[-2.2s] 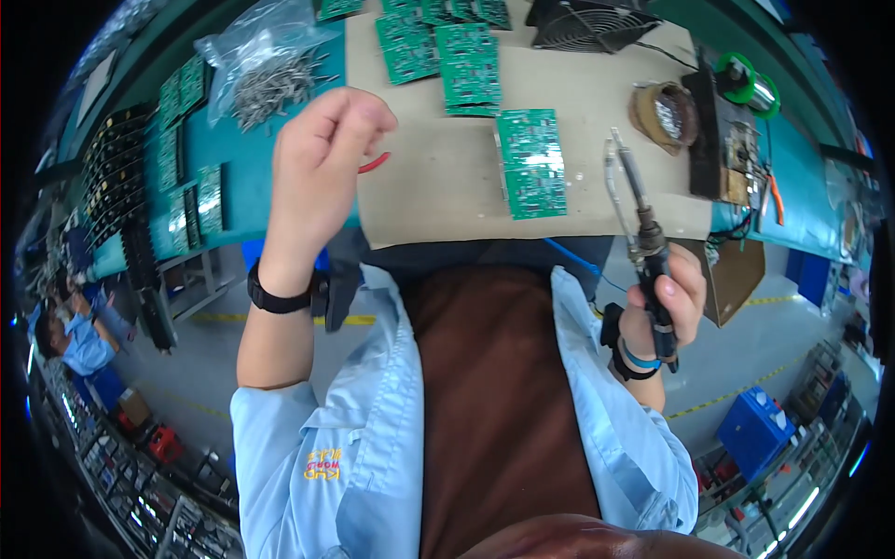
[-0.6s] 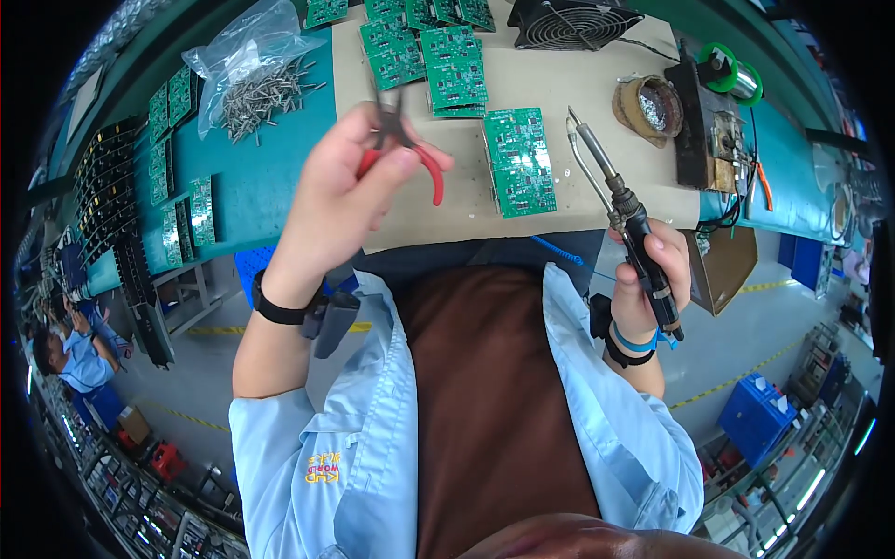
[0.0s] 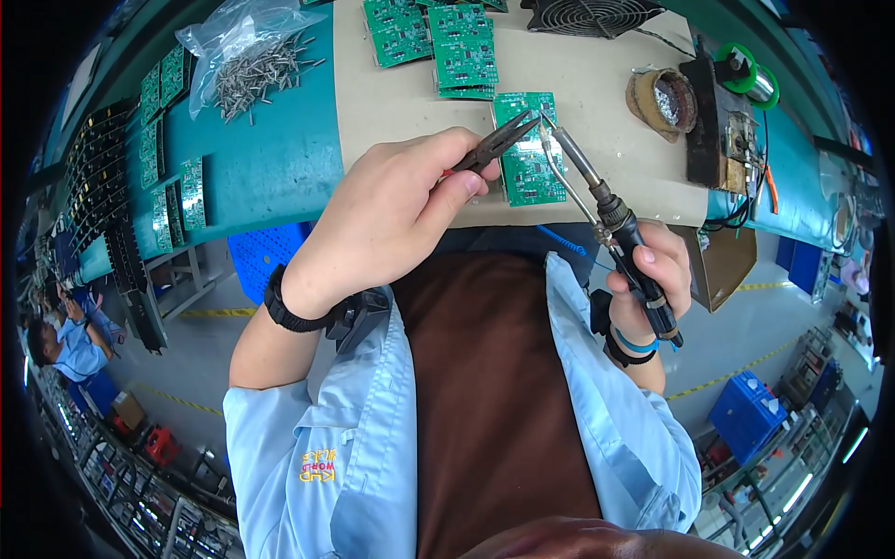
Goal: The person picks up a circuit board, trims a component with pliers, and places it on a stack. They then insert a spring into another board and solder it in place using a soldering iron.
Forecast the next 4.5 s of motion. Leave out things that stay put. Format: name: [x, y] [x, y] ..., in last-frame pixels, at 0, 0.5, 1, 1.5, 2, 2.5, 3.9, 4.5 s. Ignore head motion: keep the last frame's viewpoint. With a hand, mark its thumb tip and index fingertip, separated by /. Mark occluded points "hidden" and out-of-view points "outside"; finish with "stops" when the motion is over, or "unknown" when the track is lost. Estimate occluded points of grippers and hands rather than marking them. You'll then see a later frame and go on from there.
red-handled pliers: [485, 151] [471, 151] [372, 125] [315, 141] stops
soldering iron: [620, 226] [619, 225] [644, 204] [686, 140] stops
green solder wire spool: [750, 78] [750, 78] [750, 78] [750, 78] [750, 78] [750, 78] [735, 65] [740, 72]
left hand: [471, 175]/[481, 169] [473, 173]/[483, 172] [378, 144]/[371, 127] [304, 135]/[299, 99] outside/[648, 543] [743, 143]/[737, 91] [737, 77]/[735, 50] [726, 75]/[747, 61]
right hand: [595, 279]/[635, 249] [594, 276]/[634, 244] [624, 250]/[662, 217] [684, 159]/[661, 128] [651, 223]/[632, 188] [750, 203]/[758, 194] [743, 182]/[748, 178] [743, 184]/[750, 180]

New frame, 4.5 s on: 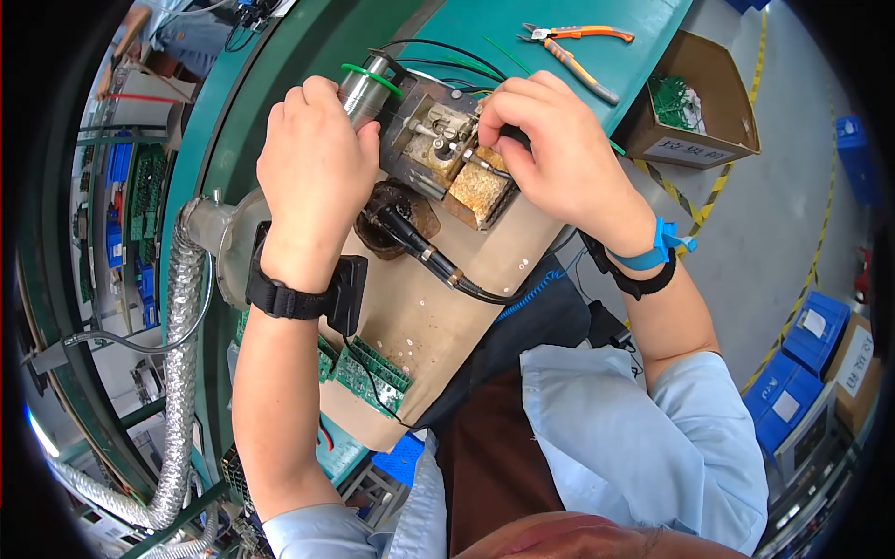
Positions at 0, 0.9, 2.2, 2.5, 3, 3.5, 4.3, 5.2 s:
right hand: [516, 139]/[504, 135] [516, 143]/[509, 149] [506, 144]/[470, 117] [508, 146]/[473, 121] [497, 137]/[455, 123] [498, 133]/[448, 125] [500, 142]/[455, 124] [505, 140]/[456, 125]

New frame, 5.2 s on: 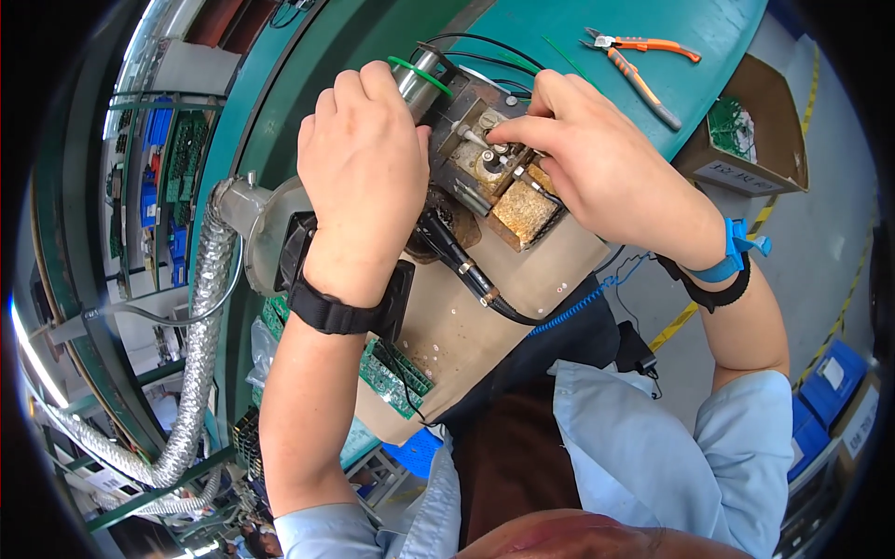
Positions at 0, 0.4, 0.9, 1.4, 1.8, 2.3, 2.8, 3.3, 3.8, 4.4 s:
soldering iron: [453, 256] [453, 256] [453, 256] [453, 256] [453, 256] [453, 256] [453, 256] [458, 233] [486, 254] [493, 296]
green solder wire spool: [410, 91] [408, 88] [412, 89] [411, 88] [408, 87] [395, 106] stops
left hand: [408, 126]/[379, 97] [403, 120]/[379, 107] [405, 129]/[380, 113] [411, 126]/[381, 105] [413, 122]/[381, 81] [317, 293]/[243, 240] [352, 412]/[334, 395] [390, 391]/[398, 381] [413, 395]/[422, 389] [406, 390]/[416, 389]

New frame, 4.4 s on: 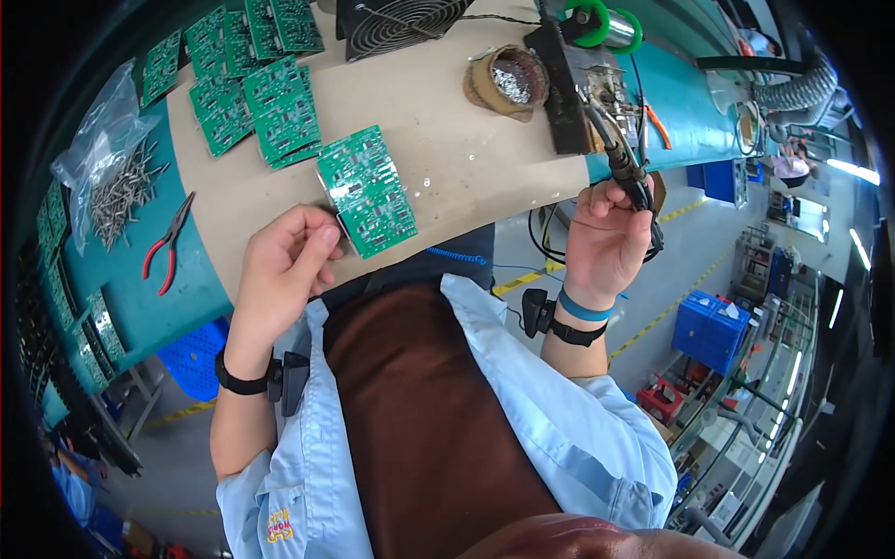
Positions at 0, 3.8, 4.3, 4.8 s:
soldering iron: [625, 168] hidden [597, 167] [597, 166]

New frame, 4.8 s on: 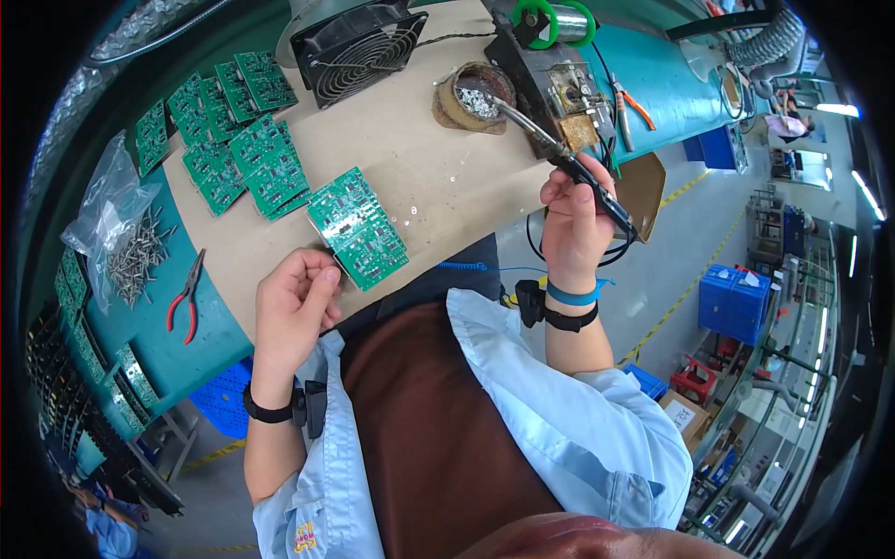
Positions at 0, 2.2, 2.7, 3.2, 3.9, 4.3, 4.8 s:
soldering iron: [572, 165] hidden [569, 163] [550, 165] [576, 172] [571, 179] [527, 244]

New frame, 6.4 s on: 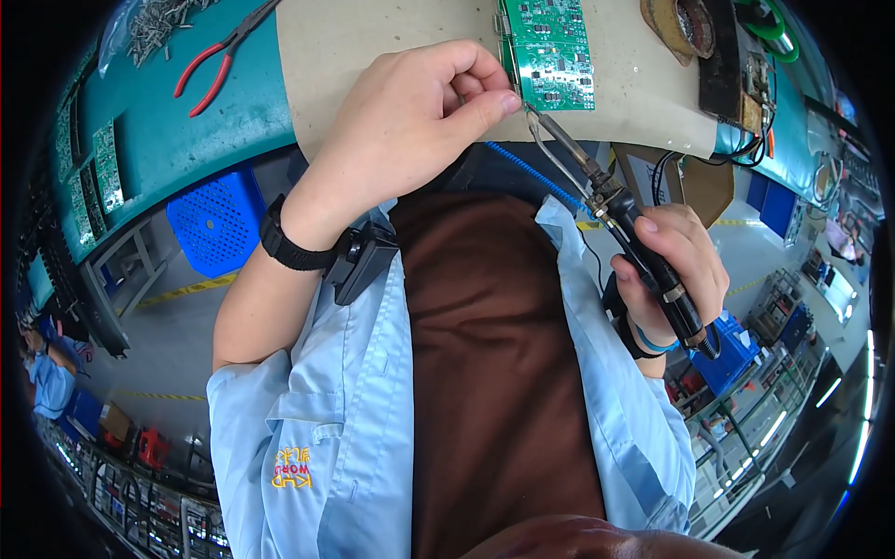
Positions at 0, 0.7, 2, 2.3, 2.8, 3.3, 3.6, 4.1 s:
soldering iron: [625, 221] [637, 213] [702, 52] stops
green circuit board: [550, 52] [550, 52] [550, 52] [550, 52] [545, 44] [603, 94] [592, 48] [614, 51]
left hand: [509, 102]/[492, 96] [501, 100]/[493, 95] [490, 103]/[480, 99] [495, 72]/[482, 70] [512, 51]/[497, 53] [521, 79]/[498, 59] [442, 78]/[441, 58] [453, 80]/[460, 48]
right hand: [607, 253]/[643, 220] [615, 255]/[656, 217] [711, 99]/[690, 63] [669, 84]/[639, 41] [571, 62]/[565, 29] [582, 111]/[595, 78] [557, 116]/[581, 85] [565, 121]/[598, 100]

